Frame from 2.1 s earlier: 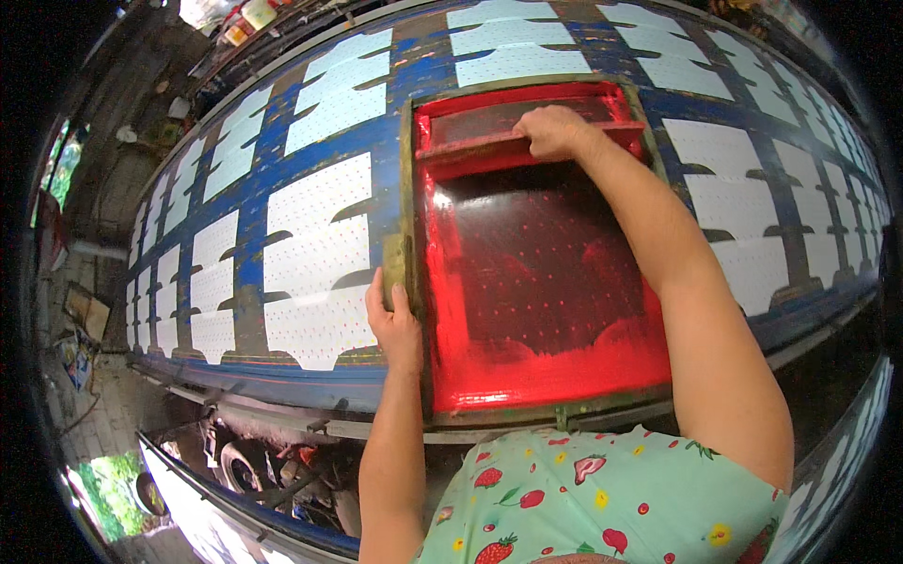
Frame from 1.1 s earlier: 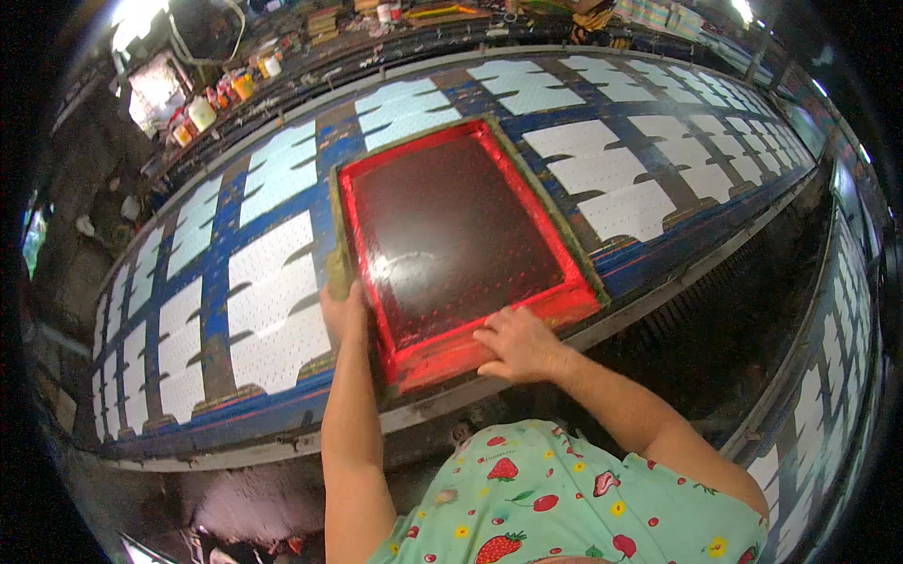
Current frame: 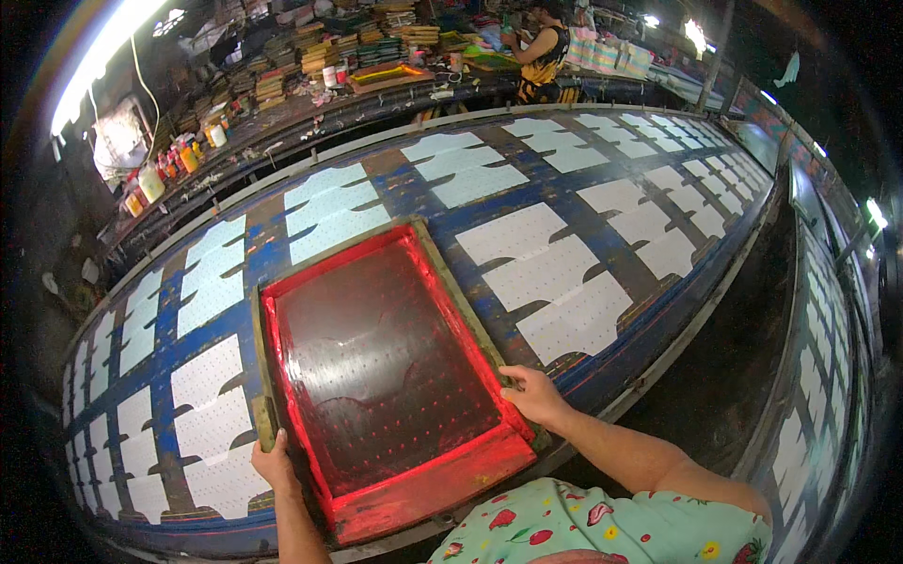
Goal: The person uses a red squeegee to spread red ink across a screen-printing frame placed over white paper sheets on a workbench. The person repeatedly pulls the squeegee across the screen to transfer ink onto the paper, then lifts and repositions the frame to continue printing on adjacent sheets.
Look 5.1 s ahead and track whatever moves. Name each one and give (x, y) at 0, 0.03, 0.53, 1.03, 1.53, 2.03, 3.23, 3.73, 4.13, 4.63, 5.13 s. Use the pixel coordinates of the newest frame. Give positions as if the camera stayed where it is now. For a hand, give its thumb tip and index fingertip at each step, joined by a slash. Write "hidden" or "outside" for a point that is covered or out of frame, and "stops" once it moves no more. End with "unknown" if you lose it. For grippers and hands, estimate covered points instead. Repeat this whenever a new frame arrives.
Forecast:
screen-printing frame with red ink: (384, 367) (384, 367) (402, 350) (510, 288) (562, 283) (577, 284) (552, 287) (547, 284) (546, 285) (543, 287) (548, 293)
red squeegee: (435, 486) (435, 487) (451, 471) (564, 395) (608, 375) (617, 370) (614, 348) (533, 250) (492, 202) (491, 205) (551, 273)
left hand: (282, 432)/(277, 432) (282, 431)/(277, 432) (274, 415)/(270, 414) (384, 353)/(371, 353) (454, 334)/(441, 333) (466, 330)/(454, 332) (466, 331)/(441, 326) (467, 343)/(444, 337) (468, 350)/(445, 343) (467, 349)/(450, 349) (461, 337)/(452, 346)
right hand: (499, 393)/(498, 372) (498, 392)/(497, 372) (518, 362)/(512, 347) (595, 306)/(586, 301) (635, 286)/(629, 275) (648, 296)/(645, 277) (621, 346)/(604, 340) (534, 253)/(520, 249) (496, 203)/(482, 200) (498, 201)/(481, 200) (558, 272)/(542, 273)

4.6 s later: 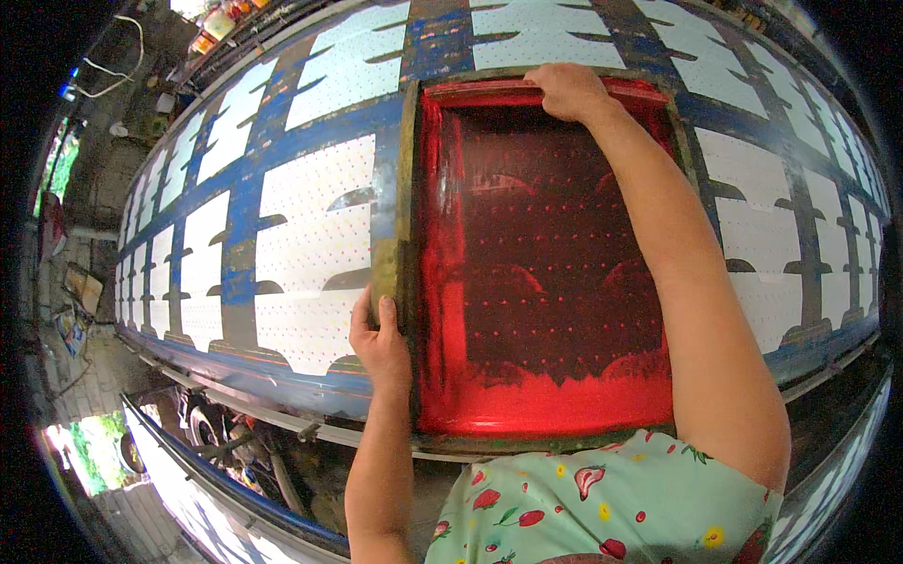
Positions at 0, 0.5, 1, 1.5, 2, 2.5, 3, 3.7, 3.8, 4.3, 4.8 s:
screen-printing frame with red ink: (550, 251) (552, 263) (562, 269) (550, 237) (579, 253) (582, 250) (694, 233) (771, 246) (773, 249) (745, 243) (762, 260)
red squeegee: (543, 96) (566, 241) (567, 407) (582, 434) (555, 404) (563, 419) (680, 394) (751, 377) (752, 378) (760, 384) (763, 368)
left hand: (384, 297)/(377, 283) (393, 275)/(395, 274) (417, 274)/(389, 261) (400, 268)/(378, 266) (392, 271)/(384, 271) (389, 277)/(384, 276) (525, 254)/(505, 246) (675, 273)/(656, 262) (677, 272)/(657, 262) (674, 267)/(652, 260) (675, 260)/(651, 246)
right hand: (553, 95)/(531, 84) (575, 247)/(555, 233) (563, 412)/(550, 391) (609, 437)/(620, 411) (681, 346)/(683, 318) (690, 354)/(691, 334) (766, 317)/(767, 302) (803, 320)/(804, 308) (804, 321)/(805, 307) (770, 401)/(770, 385) (774, 372)/(766, 356)

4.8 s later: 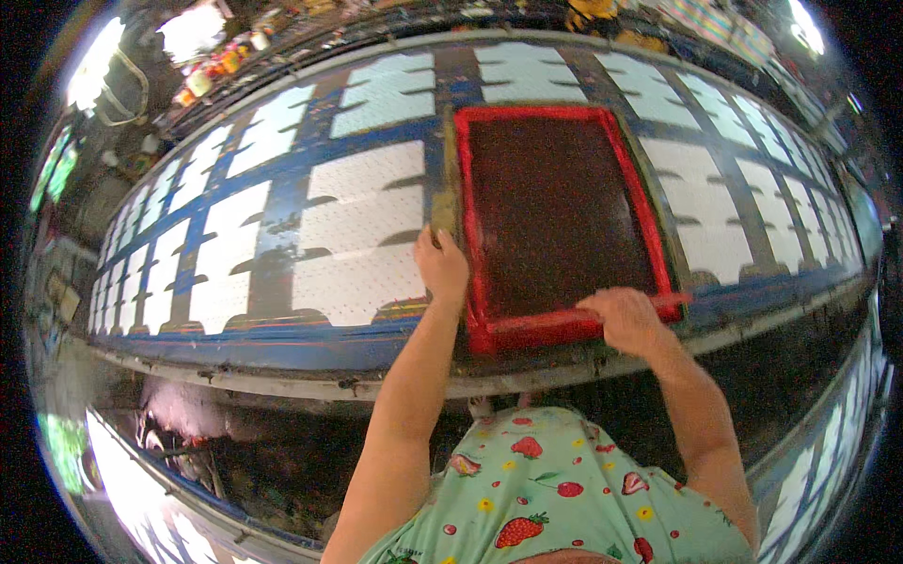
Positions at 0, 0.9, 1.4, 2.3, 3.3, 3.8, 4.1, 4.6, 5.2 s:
screen-printing frame with red ink: (557, 219) (552, 218) (554, 213) (554, 223) (568, 212) (672, 205) (699, 216) (711, 215) (700, 213)
red squeegee: (581, 319) (558, 194) (539, 116) (569, 237) (566, 327) (677, 312) (708, 316) (717, 311) (728, 294)
left hand: (442, 231)/(428, 227) (430, 239)/(424, 230) (424, 246)/(421, 238) (427, 232)/(428, 254) (446, 208)/(433, 202) (573, 211)/(557, 202) (623, 222)/(605, 215) (635, 226)/(619, 220) (632, 219)/(609, 218)
right hand: (600, 322)/(582, 306) (564, 197)/(547, 185) (540, 118)/(528, 109) (576, 239)/(565, 234) (663, 273)/(668, 264) (730, 264)/(728, 256) (750, 269)/(748, 264) (756, 291)/(761, 269) (738, 301)/(725, 288)

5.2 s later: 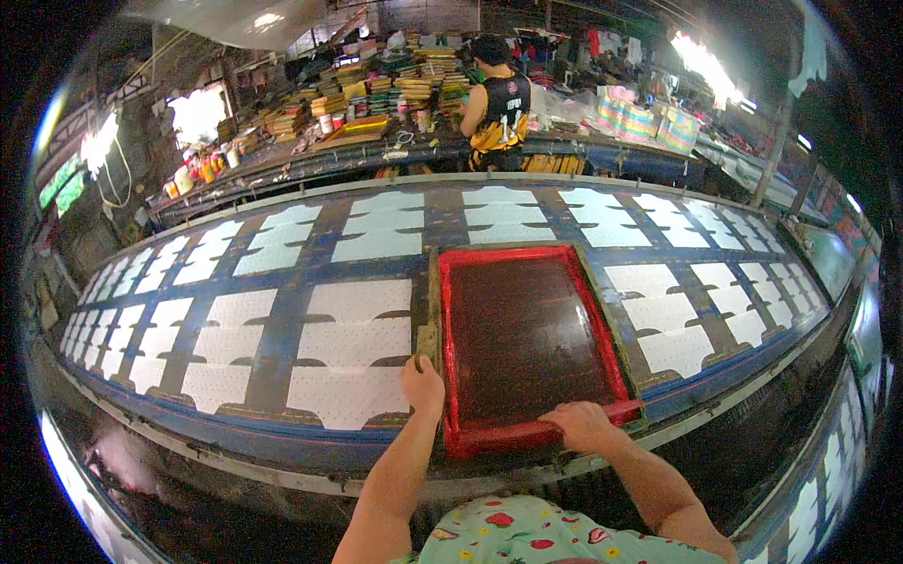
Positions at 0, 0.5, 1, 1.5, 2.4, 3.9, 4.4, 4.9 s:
screen-printing frame with red ink: (525, 341) (524, 344) (522, 344) (519, 346) (522, 350) (532, 346) (536, 343) (595, 326)
red squeegee: (547, 427) (552, 434) (524, 332) (508, 262) (527, 322) (539, 450) (552, 445) (617, 417)
left hand: (428, 357)/(413, 358) (431, 357)/(416, 348) (421, 364)/(408, 357) (415, 372)/(404, 363) (413, 361)/(407, 372) (412, 360)/(394, 365) (419, 364)/(407, 366) (486, 342)/(472, 339)
right hand: (562, 434)/(544, 420) (568, 440)/(545, 422) (526, 335)/(516, 327) (511, 263)/(503, 260) (533, 322)/(527, 320) (619, 389)/(617, 378) (624, 384)/(622, 375) (671, 354)/(668, 349)

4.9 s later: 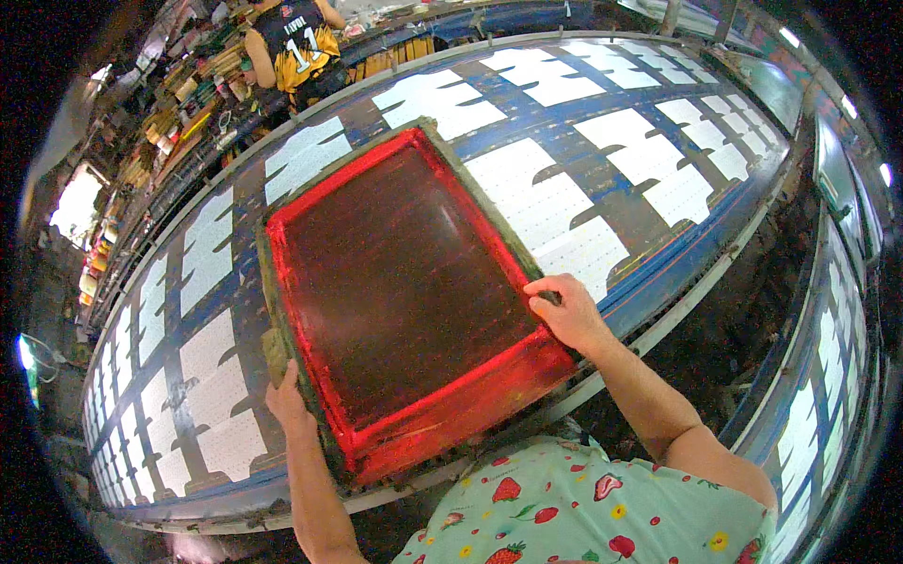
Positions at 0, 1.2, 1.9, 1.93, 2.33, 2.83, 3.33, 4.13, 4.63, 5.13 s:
screen-printing frame with red ink: (402, 296) (522, 244) (537, 240) (536, 242) (527, 239) (527, 237) (525, 237) (532, 239) (538, 238) (522, 245)
red squeegee: (466, 412) (615, 332) (599, 331) (601, 331) (580, 294) (504, 184) (468, 142) (539, 231) (599, 327) (618, 330)
left hand: (291, 363)/(286, 358) (431, 298)/(417, 307) (438, 294)/(416, 290) (439, 292)/(415, 288) (441, 292)/(415, 287) (434, 310)/(412, 301) (431, 321)/(409, 313) (430, 306)/(409, 299) (439, 290)/(406, 291) (429, 303)/(409, 308)
right hand: (534, 301)/(530, 290) (641, 340)/(624, 322) (625, 322)/(604, 317) (625, 323)/(603, 317) (597, 292)/(573, 283) (514, 185)/(493, 179) (481, 141)/(463, 139) (549, 231)/(539, 229) (600, 342)/(590, 323) (647, 302)/(639, 280)

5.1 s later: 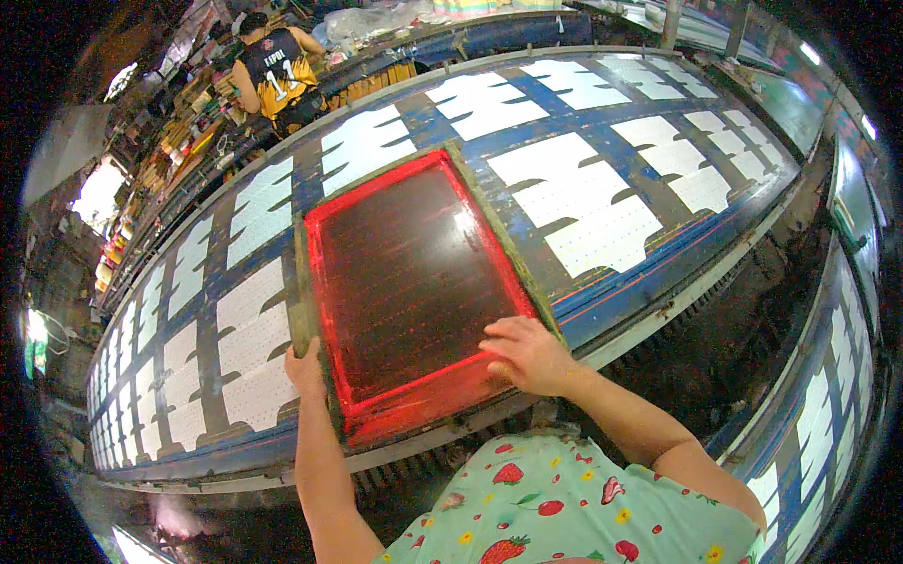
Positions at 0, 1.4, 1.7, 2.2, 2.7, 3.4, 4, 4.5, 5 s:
screen-printing frame with red ink: (416, 289) (453, 248) (527, 222) (583, 202) (582, 222) (583, 223) (582, 218) (573, 212) (568, 215)
red squeegee: (444, 395) (499, 368) (584, 330) (641, 300) (650, 291) (637, 283) (608, 242) (538, 146) (526, 135)
left hand: (316, 338)/(305, 339) (334, 314)/(329, 314) (417, 282)/(407, 283) (494, 257)/(483, 259) (503, 254)/(488, 262) (500, 243)/(476, 241) (491, 254)/(476, 247) (489, 269)/(475, 259) (488, 279)/(472, 268)
right hand: (493, 369)/(487, 344) (566, 259)/(562, 247) (626, 234)/(623, 225) (670, 222)/(666, 213) (667, 291)/(654, 279) (652, 282)/(638, 281) (616, 243)/(597, 233) (543, 149)/(530, 144) (530, 131)/(516, 128)

